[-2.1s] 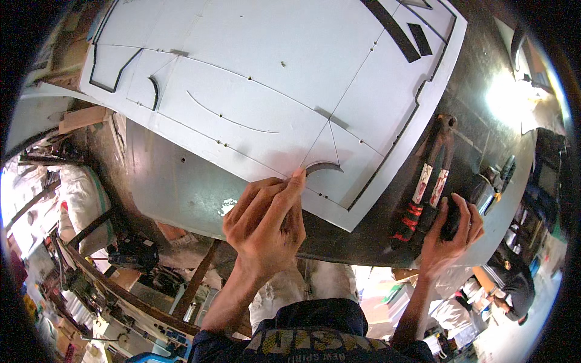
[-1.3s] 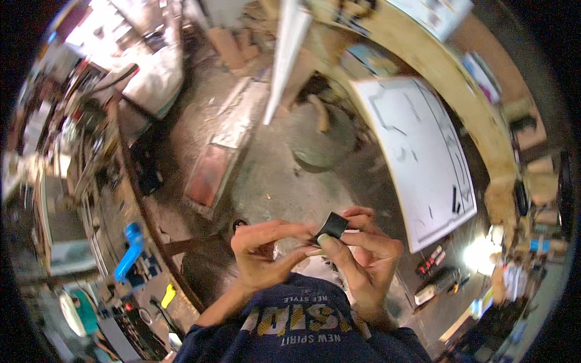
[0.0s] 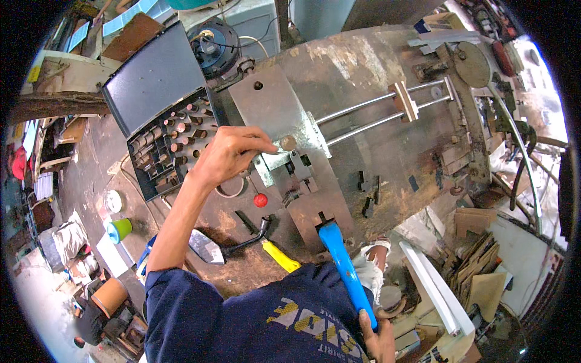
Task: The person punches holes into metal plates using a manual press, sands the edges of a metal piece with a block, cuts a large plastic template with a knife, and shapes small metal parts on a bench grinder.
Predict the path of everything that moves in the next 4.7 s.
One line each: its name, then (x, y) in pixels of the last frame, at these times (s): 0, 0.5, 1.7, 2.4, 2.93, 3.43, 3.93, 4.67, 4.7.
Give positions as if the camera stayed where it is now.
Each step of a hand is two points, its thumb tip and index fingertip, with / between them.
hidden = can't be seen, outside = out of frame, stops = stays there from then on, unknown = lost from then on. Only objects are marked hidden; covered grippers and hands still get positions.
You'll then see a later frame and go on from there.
small curved steel strip: (283, 151) (280, 150) (282, 150) (280, 151) (280, 153) (442, 261) (344, 357) outside outside
blue bender lever: (349, 275) (349, 275) (345, 274) (341, 273) (339, 271) (366, 300) (370, 337) stops
left hand: (253, 152)/(272, 147) (252, 151)/(270, 146) (250, 150)/(269, 146) (250, 154)/(269, 149) (262, 152)/(270, 149) (429, 272)/(433, 252) outside outside outside
right hand: (360, 315)/(368, 320) (358, 314)/(366, 317) (355, 315)/(370, 315) (351, 315)/(366, 322) (351, 311)/(365, 322) (370, 311)/(391, 305) outside outside outside

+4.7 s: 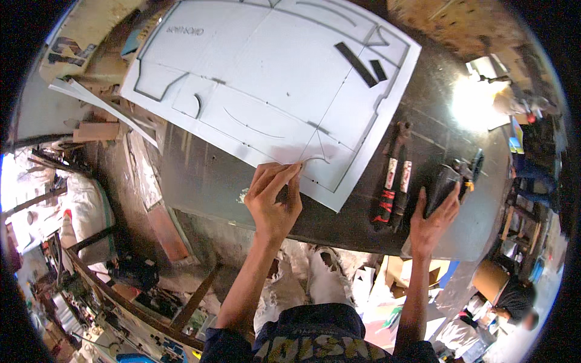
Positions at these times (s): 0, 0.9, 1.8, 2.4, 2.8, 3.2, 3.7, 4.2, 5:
black-wrapped block with cream tip: (440, 192) (438, 195) (475, 199) (393, 172) (374, 162) (354, 158) (357, 161) (344, 163) (295, 174)
left hand: (292, 173)/(296, 163) (296, 178)/(301, 165) (297, 177)/(301, 166) (301, 179)/(303, 164) (300, 179)/(304, 167) (300, 178)/(304, 167) (301, 184)/(304, 167) (300, 180)/(303, 167) (293, 183)/(252, 153)
right hand: (424, 190)/(459, 182) (429, 194)/(460, 185) (488, 206)/(509, 167) (381, 222)/(404, 153) (356, 210)/(376, 139) (344, 199)/(364, 131) (353, 178)/(366, 124) (335, 185)/(340, 120) (311, 177)/(299, 135)

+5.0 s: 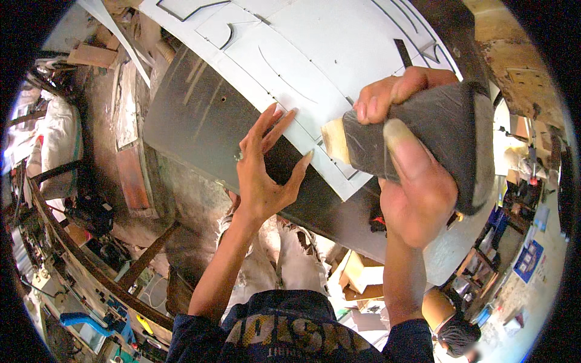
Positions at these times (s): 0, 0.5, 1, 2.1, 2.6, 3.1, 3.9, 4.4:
small curved steel strip: (319, 142) (319, 142) (319, 142) (319, 142) hidden hidden (350, 145) (126, 152)
black-wrapped block with cream tip: (413, 141) (401, 205) (411, 222) (446, 205) (455, 204) (455, 204) hidden hidden
left hand: (303, 155)/(272, 106) (264, 143)/(251, 103) (268, 143)/(256, 105) (319, 159)/(304, 119) (311, 148)/(322, 135) (305, 164)/(315, 140) (170, 221)/(130, 194) unknown
right hand: (387, 152)/(393, 99) (397, 261)/(399, 197) (392, 333)/(422, 232) (438, 175)/(446, 173) (336, 145)/(336, 135) (339, 159)/(335, 150) (362, 148)/(355, 141) (204, 69)/(204, 65)

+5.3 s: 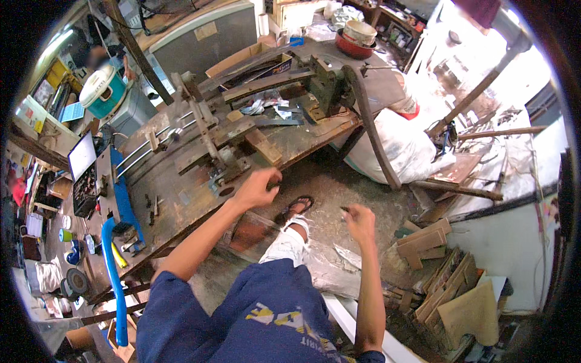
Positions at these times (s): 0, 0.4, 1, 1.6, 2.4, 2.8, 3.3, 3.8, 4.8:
small curved steel strip: (345, 210) (303, 119) hidden hidden hidden hidden hidden hidden hidden
long flat steel strip: hidden (359, 88) (359, 88) (359, 88) (359, 88) (359, 88) (359, 88) (359, 88) (374, 109)
shiny flat steel strip: hidden (293, 135) (293, 130) (326, 149) (334, 179) (339, 184) hidden hidden hidden
short dark steel strip: hidden (301, 84) (307, 85) (293, 153) hidden hidden hidden hidden hidden
left hand: (278, 189)/(280, 176) (282, 137)/(278, 134) (298, 72)/(291, 67) (304, 139)/(301, 141) (308, 168)/(306, 170) (256, 179)/(254, 181) (276, 193)/(266, 192) (339, 204)/(336, 195) (372, 105)/(369, 98)
right hand: (346, 215)/(348, 207) (304, 124)/(307, 114) (300, 128)/(298, 121) (328, 146)/(331, 146) (335, 174)/(338, 174) (341, 183)/(343, 182) (316, 179)/(319, 180) (384, 213)/(382, 220) (377, 108)/(386, 116)

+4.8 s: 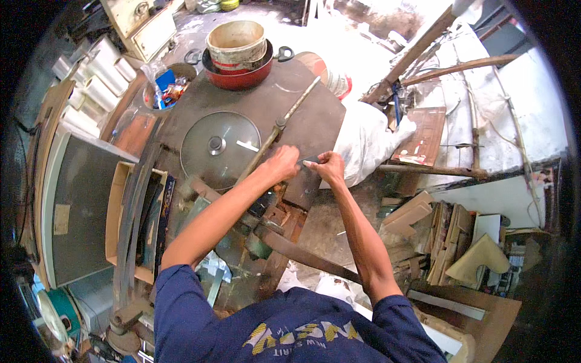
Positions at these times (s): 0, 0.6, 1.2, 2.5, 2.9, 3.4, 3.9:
long rusty shear lever: (309, 259) (326, 242) (292, 256) (321, 241) (315, 259) (335, 251) (315, 248)
long flat steel strip: (302, 164) (179, 190) (196, 218) (187, 223) (194, 220) (200, 214) (203, 220)
left hand: (299, 168)/(290, 159) (166, 201)/(168, 191) (187, 235)/(188, 221) (186, 234)/(182, 233) (188, 232)/(180, 214) (202, 217)/(196, 223) (192, 227)/(190, 223)
right hand: (306, 162)/(321, 160) (347, 272)/(351, 271) (358, 292)/(410, 300) (343, 277)/(350, 271) (366, 293)/(405, 290) (359, 284)/(369, 275) (335, 274)/(342, 262)

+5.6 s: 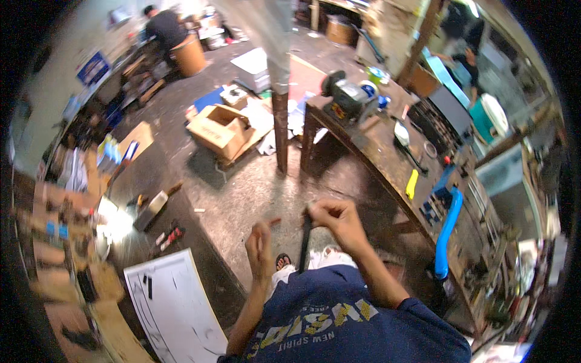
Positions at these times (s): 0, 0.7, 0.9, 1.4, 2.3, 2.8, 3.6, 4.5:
blue bender lever: (446, 234) (446, 234) (446, 234) (446, 234) (446, 234) (446, 234) (446, 234) (435, 219)
long flat steel strip: (305, 241) (392, 177) (389, 142) (372, 131) (375, 157) (368, 117) (432, 181) (457, 159)
left hand: (262, 225)/(273, 220) (331, 141)/(329, 136) (331, 103)/(328, 115) (344, 102)/(336, 116) (346, 101)/(339, 117) (348, 109)/(341, 128) (439, 177)/(438, 188) (452, 158)/(460, 164)
right hand: (310, 209)/(306, 216) (386, 174)/(387, 176) (387, 140)/(387, 138) (371, 133)/(373, 130) (365, 141)/(368, 138) (366, 122)/(369, 120) (445, 228)/(456, 239) (439, 229)/(425, 250)

